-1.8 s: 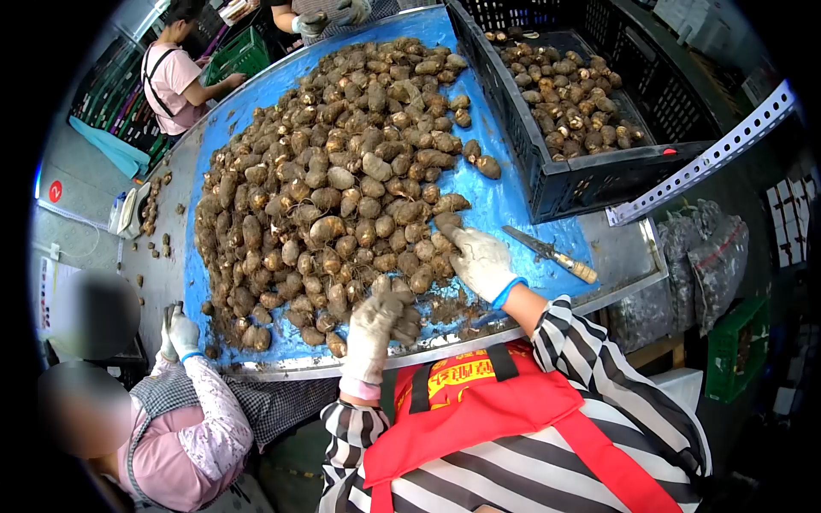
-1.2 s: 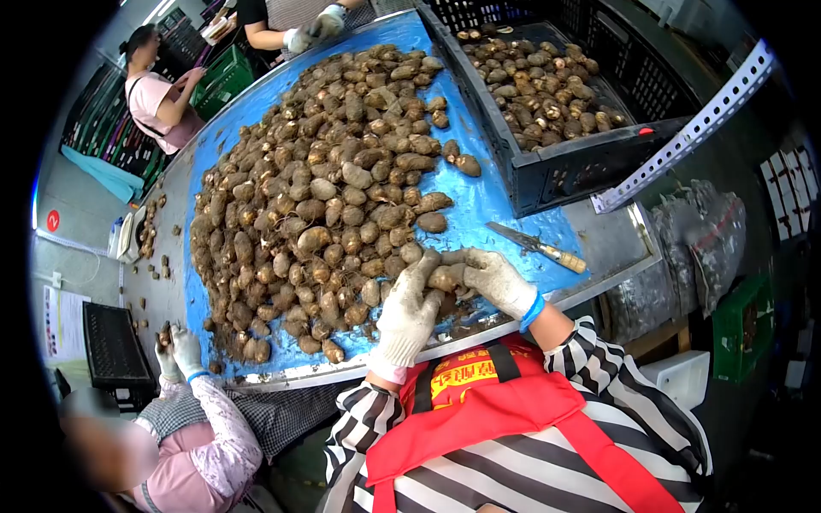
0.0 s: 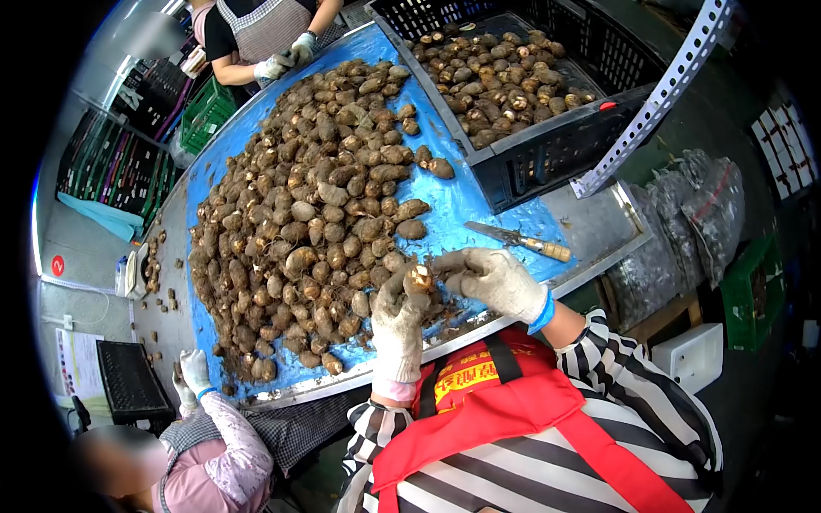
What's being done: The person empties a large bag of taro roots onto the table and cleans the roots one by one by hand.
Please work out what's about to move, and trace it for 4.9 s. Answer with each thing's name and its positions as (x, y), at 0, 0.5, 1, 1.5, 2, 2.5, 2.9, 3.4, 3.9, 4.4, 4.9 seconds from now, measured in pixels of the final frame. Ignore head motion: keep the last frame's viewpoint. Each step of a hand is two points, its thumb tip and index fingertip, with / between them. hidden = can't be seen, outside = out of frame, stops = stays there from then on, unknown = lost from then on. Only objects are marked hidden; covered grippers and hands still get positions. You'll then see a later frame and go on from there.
oblong brown taro root: (418, 280) (424, 273) (436, 273) (441, 267) (454, 274) (446, 267) (447, 275) (452, 282) (445, 275) (450, 290) (450, 298)
left hand: (420, 292)/(409, 268) (427, 285)/(423, 271) (442, 289)/(426, 262) (446, 277)/(433, 255) (460, 291)/(452, 267) (448, 276)/(436, 256) (446, 290)/(432, 260) (445, 299)/(441, 268) (456, 295)/(433, 254) (466, 306)/(442, 268) (465, 312)/(440, 268)
right hand: (453, 285)/(439, 268) (449, 288)/(445, 279) (461, 271)/(452, 256) (480, 255)/(471, 253) (463, 269)/(457, 268) (465, 262)/(451, 249) (465, 270)/(453, 257) (470, 284)/(460, 271) (468, 268)/(458, 267) (462, 274)/(455, 268) (459, 297)/(453, 292)

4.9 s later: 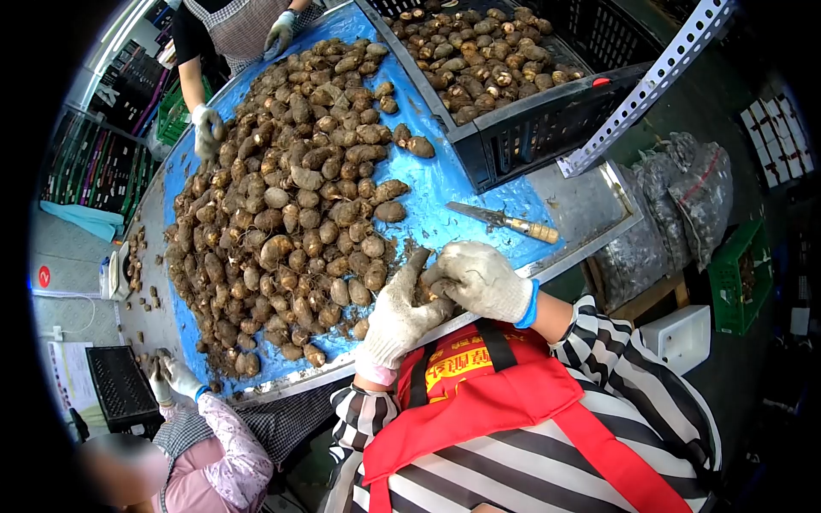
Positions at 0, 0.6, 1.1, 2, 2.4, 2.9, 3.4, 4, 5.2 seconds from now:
oblong brown taro root: (432, 285) (428, 279) (420, 274) (430, 284) (434, 278) (431, 279) (413, 269) (417, 274) (414, 277)
left hand: (448, 299)/(421, 253) (445, 299)/(424, 255) (431, 293)/(416, 249) (440, 298)/(424, 258) (437, 290)/(425, 261) (433, 284)/(429, 252) (411, 290)/(410, 252) (426, 286)/(408, 247) (421, 292)/(407, 255)
right hand: (442, 284)/(435, 279) (447, 284)/(439, 273) (453, 274)/(437, 252) (441, 271)/(435, 262) (431, 270)/(410, 265) (434, 238)/(423, 227) (432, 282)/(416, 259) (433, 262)/(428, 253) (443, 249)/(441, 241)

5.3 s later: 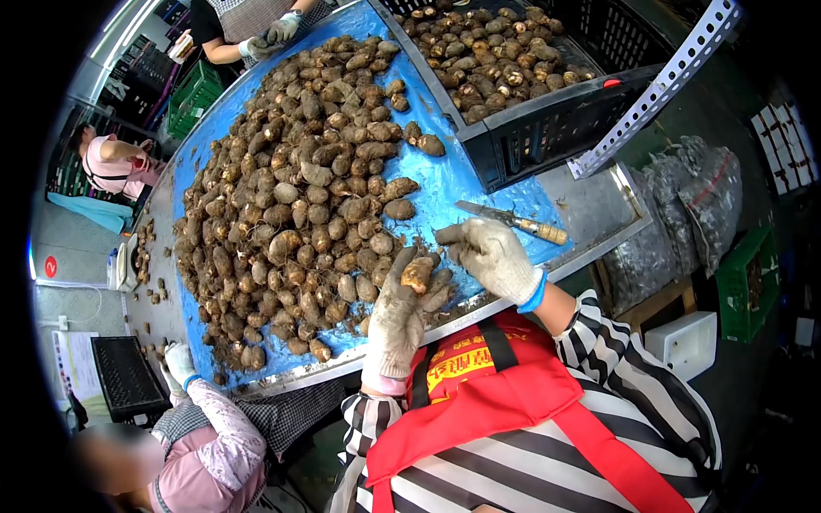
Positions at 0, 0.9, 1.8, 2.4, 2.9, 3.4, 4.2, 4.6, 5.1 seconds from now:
oblong brown taro root: (417, 274) (412, 277) (411, 283) (400, 272) (397, 279) (363, 280) hidden hidden hidden
left hand: (407, 286)/(411, 252) (409, 279)/(413, 254) (404, 284)/(419, 270) (376, 278)/(405, 255) (373, 285)/(413, 265) (355, 306)/(361, 253) (114, 285)/(120, 270) (332, 290)/(345, 277) (405, 297)/(404, 270)
right hand: (455, 257)/(448, 245) (428, 274)/(423, 263) (431, 282)/(418, 269) (452, 251)/(444, 239) (438, 250)/(438, 248) (420, 293)/(405, 283) (433, 268)/(426, 258) (425, 293)/(412, 264) (426, 305)/(396, 269)

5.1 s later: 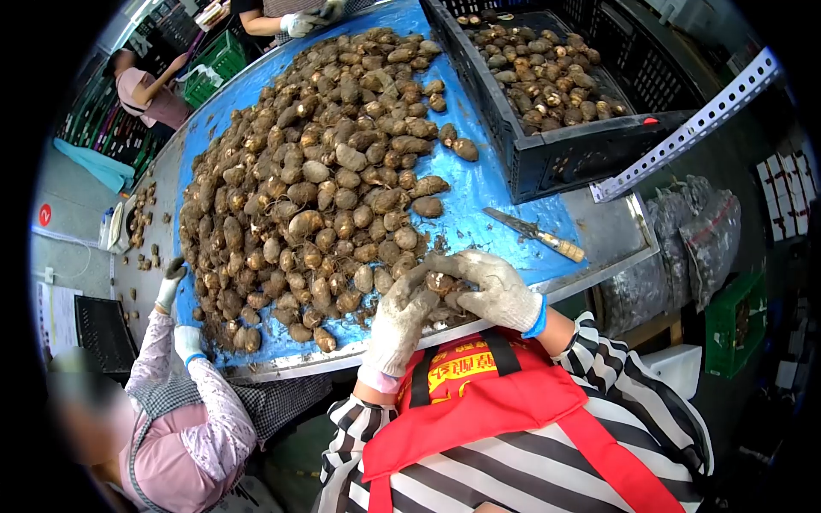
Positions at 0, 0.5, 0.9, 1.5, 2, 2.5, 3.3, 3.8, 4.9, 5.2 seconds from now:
left hand: (434, 293)/(432, 266) (435, 287)/(427, 256) (445, 302)/(423, 265) (443, 296)/(424, 261) (447, 297)/(430, 259) (448, 297)/(441, 261) (448, 301)/(427, 256) (452, 302)/(424, 252) (457, 294)/(441, 257) (454, 292)/(437, 254)
right hand: (456, 303)/(431, 263) (471, 295)/(455, 273) (457, 284)/(451, 270) (456, 279)/(448, 267) (470, 281)/(454, 265) (463, 271)/(458, 262) (459, 290)/(443, 276) (464, 284)/(444, 275) (468, 268)/(460, 257) (468, 285)/(457, 268)

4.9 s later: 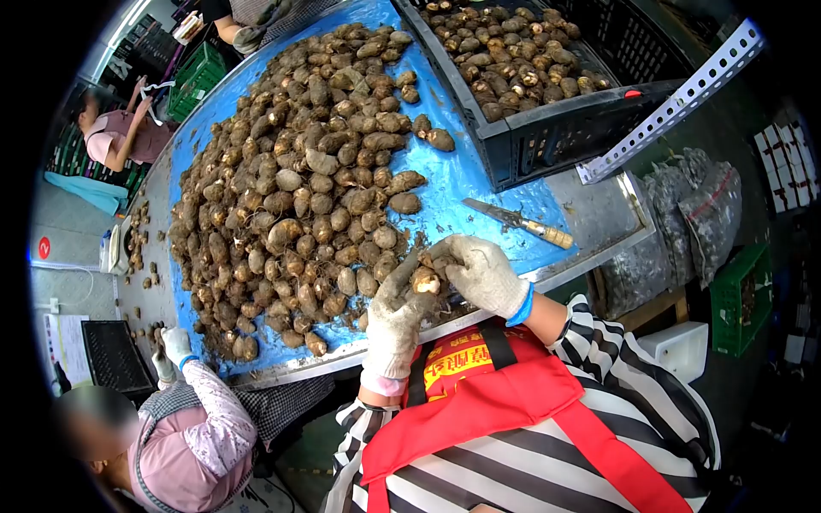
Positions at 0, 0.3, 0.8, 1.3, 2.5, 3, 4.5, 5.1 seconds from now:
left hand: (432, 294)/(417, 257) (428, 293)/(411, 254) (427, 297)/(411, 259) (422, 293)/(410, 257) (419, 288)/(407, 258) (423, 285)/(405, 255) (404, 288)/(402, 256) (425, 288)/(395, 261)
right hand: (444, 267)/(435, 255) (442, 285)/(430, 268) (446, 274)/(430, 265) (455, 252)/(442, 240) (443, 288)/(422, 266) (447, 267)/(436, 260) (449, 276)/(430, 257) (437, 286)/(433, 272)

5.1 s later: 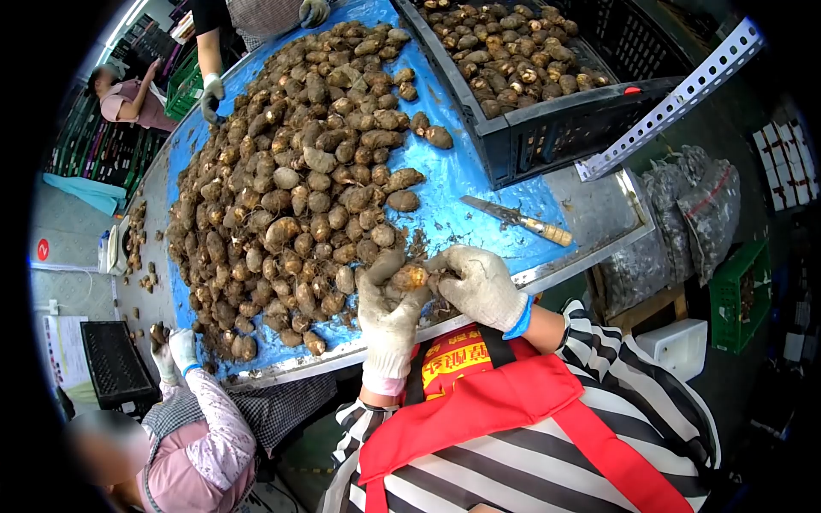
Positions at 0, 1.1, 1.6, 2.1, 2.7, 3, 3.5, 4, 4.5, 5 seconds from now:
round brown taro root: (410, 278) (406, 283) (417, 285) (416, 278) (422, 283) (426, 288) (425, 293) (416, 290) (410, 299) (388, 298)
left hand: (424, 287)/(394, 259) (412, 292)/(398, 260) (425, 293)/(411, 258) (423, 295)/(396, 247) (425, 298)/(400, 248) (433, 299)/(406, 247) (432, 309)/(404, 254) (424, 297)/(403, 253) (404, 308)/(395, 254) (375, 297)/(359, 254)
right hand: (437, 285)/(432, 270) (438, 271)/(432, 265) (436, 273)/(424, 262) (437, 286)/(420, 258) (434, 275)/(419, 265) (442, 252)/(436, 244) (439, 252)/(437, 248) (426, 286)/(412, 271) (424, 289)/(412, 269) (435, 302)/(415, 300)

